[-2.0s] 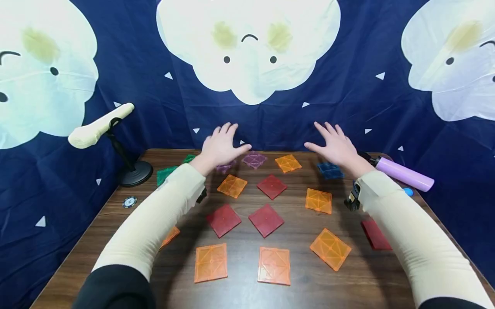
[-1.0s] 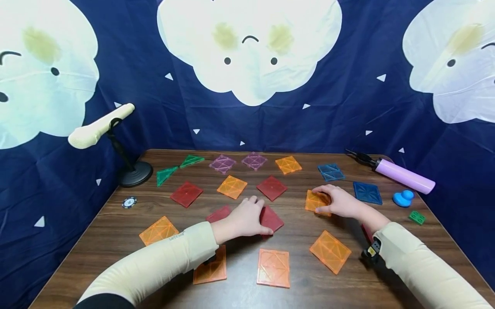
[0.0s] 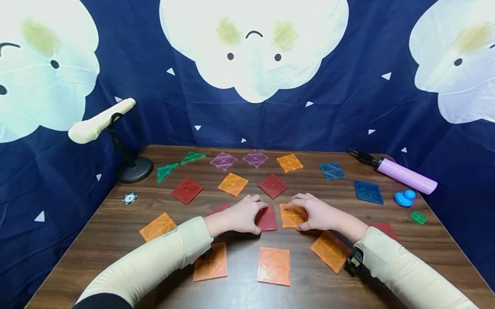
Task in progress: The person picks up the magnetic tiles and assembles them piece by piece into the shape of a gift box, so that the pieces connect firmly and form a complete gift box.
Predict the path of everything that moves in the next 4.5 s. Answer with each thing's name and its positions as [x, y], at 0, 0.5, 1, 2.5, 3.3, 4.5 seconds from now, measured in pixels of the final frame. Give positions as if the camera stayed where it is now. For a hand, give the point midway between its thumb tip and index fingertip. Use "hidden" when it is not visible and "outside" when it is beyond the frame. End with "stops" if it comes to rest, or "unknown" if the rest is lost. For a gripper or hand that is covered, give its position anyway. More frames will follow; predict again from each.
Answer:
red square magnetic tile: [273, 185] [273, 185] [271, 186] [285, 195] stops
orange square magnetic tile: [233, 185] [233, 185] [233, 185] [233, 185] [239, 187] [261, 195]
left hand: [258, 219] [259, 218] [259, 219] [258, 215] [229, 192] [254, 206]
right hand: [284, 219] [279, 219] [272, 189] [278, 200] [281, 218] [280, 216]

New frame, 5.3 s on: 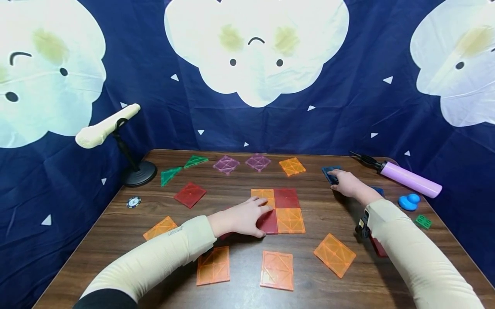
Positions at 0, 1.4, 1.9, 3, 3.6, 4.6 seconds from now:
blue square magnetic tile: [333, 174] [310, 199] stops
orange square magnetic tile: [335, 255] [335, 255] [335, 255] [321, 228] [314, 222] [313, 222]
red square magnetic tile: [226, 233] [226, 233] [226, 233] [226, 233] [226, 233] [231, 221]
right hand: [324, 180] [303, 204] [310, 214] [310, 234] [302, 227] [301, 228]

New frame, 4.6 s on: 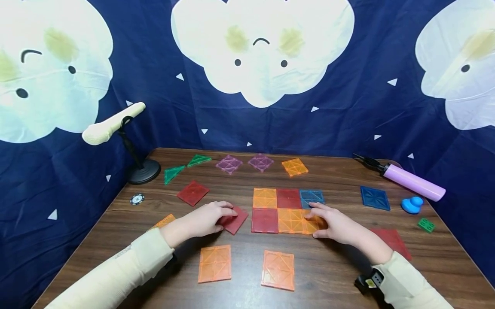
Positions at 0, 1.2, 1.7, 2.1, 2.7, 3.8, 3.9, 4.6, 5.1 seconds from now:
red square magnetic tile: [193, 193] [193, 193] [196, 191] [223, 191] [244, 196] stops
orange square magnetic tile: [295, 167] [295, 167] [295, 167] [295, 167] [295, 167] [294, 167] [293, 167] [288, 176] [284, 179]
left hand: [223, 223] [231, 218] [193, 201] [218, 197] [236, 207] [247, 218] [247, 218] unknown
right hand: [303, 228] [304, 227] [304, 227] [304, 227] [304, 227] [291, 175] [290, 174] [283, 184] [279, 185]

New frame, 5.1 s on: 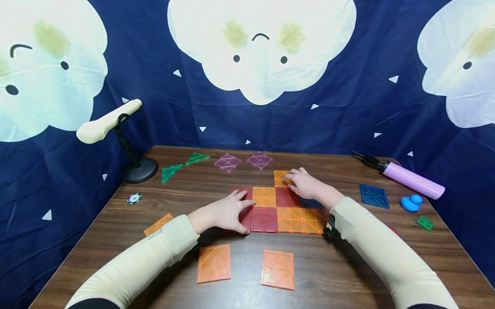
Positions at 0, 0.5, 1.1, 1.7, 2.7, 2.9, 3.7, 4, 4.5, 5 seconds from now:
purple square magnetic tile: [260, 160] [259, 160] [258, 169] [262, 177] stops
orange square magnetic tile: [278, 269] [278, 269] [278, 269] [278, 269] [278, 269] [278, 269] [296, 251] [296, 247] stops
left hand: [246, 218] [246, 217] [246, 217] [246, 217] [255, 226] [270, 259] [288, 259] [288, 257] [229, 266] [217, 275]
right hand: [278, 184] [260, 171] [250, 179] [257, 187] [305, 219] stops

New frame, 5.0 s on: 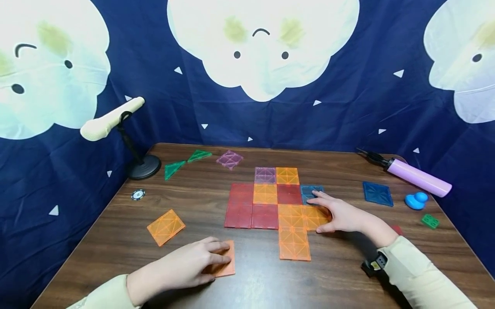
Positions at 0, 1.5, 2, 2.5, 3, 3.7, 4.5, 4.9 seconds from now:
blue square magnetic tile: [312, 193] [312, 193] [313, 195] [311, 189] [307, 188] [304, 186] stops
orange square magnetic tile: [316, 218] [316, 218] [319, 220] [317, 214] [313, 209] [309, 208] stops
orange square magnetic tile: [294, 244] [294, 244] [295, 244] [296, 238] [298, 226] stops
orange square magnetic tile: [220, 258] [268, 245] [271, 242] [274, 239] hidden hidden [265, 221] [265, 221]
left hand: [217, 271] [276, 245] [276, 247] [278, 240] [280, 226] [282, 228] [222, 196] [222, 190]
right hand: [305, 216] [316, 197] [320, 195] [317, 188] [308, 190] [301, 191] stops

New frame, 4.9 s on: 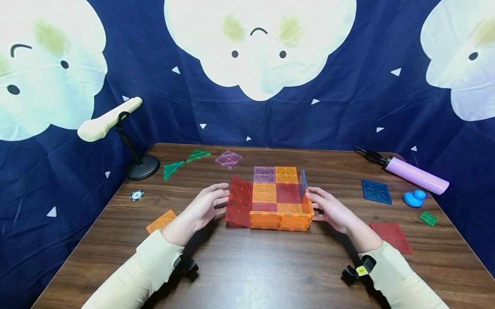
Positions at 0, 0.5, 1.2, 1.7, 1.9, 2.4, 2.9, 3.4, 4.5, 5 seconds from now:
red square magnetic tile: [264, 208] [264, 208] [264, 208] [263, 208] [264, 206] [259, 199] stops
orange square magnetic tile: [290, 209] [290, 209] [290, 209] [288, 208] [288, 209] [274, 213] [261, 213] stops
red square magnetic tile: [288, 193] [288, 193] [288, 193] [287, 194] [288, 193] [288, 201] [286, 211] stops
orange square magnetic tile: [265, 193] [265, 193] [265, 193] [264, 193] [265, 192] [272, 189] [283, 195] stops
blue square magnetic tile: [302, 185] [302, 185] [303, 184] [302, 186] [303, 187] [303, 205] [293, 223] [291, 227] stops
orange square magnetic tile: [308, 207] [308, 207] [308, 205] [308, 205] [307, 207] [286, 223] [263, 227] stops
red square magnetic tile: [238, 214] [248, 206] [249, 203] [250, 202] [249, 198] [248, 184] [258, 179] stops
red square magnetic tile: [241, 191] [249, 182] [252, 181] [252, 181] [253, 179] [265, 173] [281, 177] stops
orange square magnetic tile: [286, 175] [286, 175] [286, 175] [286, 175] [288, 175] [303, 187] [311, 209] [315, 221] [306, 209] [305, 209]
purple square magnetic tile: [264, 174] [264, 174] [264, 174] [264, 174] [267, 173] [287, 177] [306, 193] [308, 198] [300, 188] [300, 187]
orange square magnetic tile: [295, 222] [295, 222] [295, 222] [295, 222] [293, 223] [266, 224] [247, 212] stops
orange square magnetic tile: [265, 221] [265, 221] [265, 221] [265, 220] [263, 219] [246, 204] [247, 187] stops
left hand: [222, 190] [240, 194] [244, 206] [245, 207] [243, 205] [230, 185] [239, 172] [236, 187] [240, 195] [240, 196]
right hand: [301, 191] [301, 191] [300, 168] [292, 171] [298, 174] [304, 192] [295, 218] [314, 200] [298, 191] [339, 184]

